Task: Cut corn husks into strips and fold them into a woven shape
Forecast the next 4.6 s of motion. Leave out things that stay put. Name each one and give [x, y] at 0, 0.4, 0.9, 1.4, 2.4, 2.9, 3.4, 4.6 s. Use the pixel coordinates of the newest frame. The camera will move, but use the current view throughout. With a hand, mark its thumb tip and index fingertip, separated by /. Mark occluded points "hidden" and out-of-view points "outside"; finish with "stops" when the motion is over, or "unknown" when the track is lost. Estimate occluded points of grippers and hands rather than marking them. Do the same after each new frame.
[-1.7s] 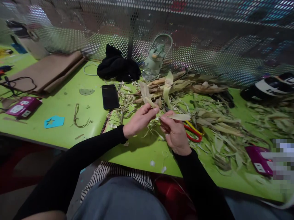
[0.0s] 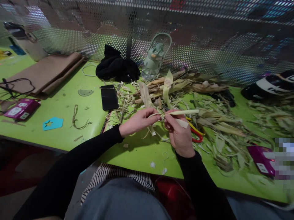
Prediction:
left hand: [162, 116]/[157, 120] [163, 117]/[159, 114] [161, 118]/[159, 115] [159, 120]/[160, 118] [160, 117]/[157, 115] [158, 121]/[156, 122] [160, 118]/[157, 119] [160, 121]/[157, 121]
right hand: [165, 113]/[166, 114] [164, 115]/[164, 115] [162, 116]/[159, 117] [162, 121]/[162, 126] [167, 113]/[164, 113] [159, 117]/[158, 114] [159, 117]/[159, 114] [163, 113]/[161, 116]

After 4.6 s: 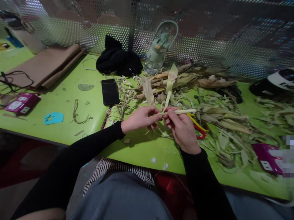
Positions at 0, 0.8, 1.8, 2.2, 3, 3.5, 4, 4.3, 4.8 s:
woven corn husk strips: [164, 114] [162, 115] [164, 118] [164, 119] [164, 119] [163, 116] [162, 114] [159, 111] [159, 110]
left hand: [163, 116]/[160, 117] [167, 116]/[160, 117] [172, 119]/[164, 122] [173, 119]/[163, 123] [169, 123]/[164, 123] [158, 114]/[163, 115] [161, 114]/[162, 114] [159, 110]/[158, 108] [159, 109]/[158, 109]
right hand: [166, 109]/[164, 111] [165, 114]/[163, 112] [169, 117]/[165, 110] [169, 118]/[167, 117] [169, 112]/[168, 112] [168, 109]/[166, 109] [167, 109]/[166, 109] [160, 113]/[160, 122] [162, 114]/[163, 126]

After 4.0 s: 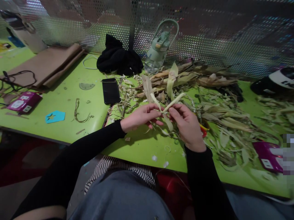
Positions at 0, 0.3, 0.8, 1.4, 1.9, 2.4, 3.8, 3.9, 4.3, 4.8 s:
woven corn husk strips: [163, 112] [160, 110] [160, 108] [159, 105] [159, 108] [155, 108] [160, 113] stops
left hand: [162, 113]/[163, 112] [160, 108]/[159, 106] [160, 108]/[158, 107] [160, 106]/[161, 104] [159, 108]/[159, 105] [157, 109]/[156, 107] [161, 118]/[159, 117] [162, 115]/[160, 115] [162, 113]/[161, 115] [161, 117]/[160, 117]
right hand: [168, 107]/[167, 108] [160, 112]/[161, 121] [163, 112]/[164, 125] [156, 112]/[154, 117] [153, 116]/[152, 123] [155, 115]/[155, 121] [162, 112]/[166, 108] [165, 111]/[172, 107] [163, 113]/[160, 110] [159, 115]/[157, 115]

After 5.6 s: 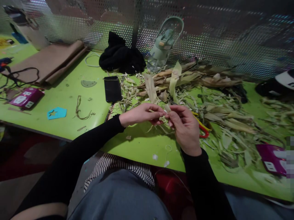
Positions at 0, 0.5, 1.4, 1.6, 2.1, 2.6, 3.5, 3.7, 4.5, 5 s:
right hand: [169, 111]/[167, 109] [166, 114]/[165, 111] [167, 117]/[165, 116] [167, 118]/[165, 117] [170, 118]/[167, 120] [170, 117]/[166, 118] [167, 117]/[171, 119] [168, 116]/[171, 116] [169, 114]/[172, 112] [165, 117]/[164, 105]

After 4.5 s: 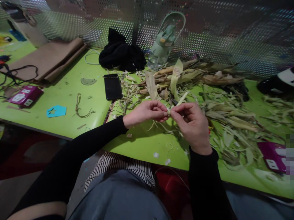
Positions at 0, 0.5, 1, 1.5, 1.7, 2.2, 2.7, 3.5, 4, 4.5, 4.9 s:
woven corn husk strips: [169, 112] [168, 111] [167, 111] [168, 109] [169, 109] [166, 111] [169, 110] [164, 110] [166, 104] [164, 103] [167, 105]
left hand: [169, 113]/[166, 112] [167, 113]/[163, 112] [168, 112]/[163, 112] [167, 112]/[165, 110] [168, 111]/[164, 110] [169, 113]/[163, 110] [171, 111]/[165, 112] [167, 112]/[166, 111] [165, 108]/[165, 104] [165, 105]/[165, 109] [164, 107]/[166, 110]
right hand: [171, 111]/[174, 110] [167, 114]/[166, 102] [167, 114]/[164, 109] [166, 112]/[165, 104] [168, 112]/[167, 105] [168, 112]/[171, 108] [166, 113]/[166, 107] [164, 115]/[165, 109] [167, 110]/[170, 109] [168, 112]/[168, 114] [171, 109]/[169, 114]

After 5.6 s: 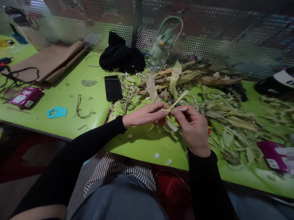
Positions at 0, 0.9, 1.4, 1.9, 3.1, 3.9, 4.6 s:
left hand: [172, 111]/[168, 115] [169, 116]/[168, 119] [168, 105]/[164, 116] [169, 102]/[161, 114] [172, 106]/[170, 115] [174, 116]/[168, 114] [168, 112]/[165, 113]
right hand: [172, 109]/[173, 112] [183, 105]/[182, 109] [171, 109]/[168, 113] [178, 108]/[174, 112] [186, 108]/[181, 111] [175, 109]/[172, 107] [179, 108]/[173, 112]

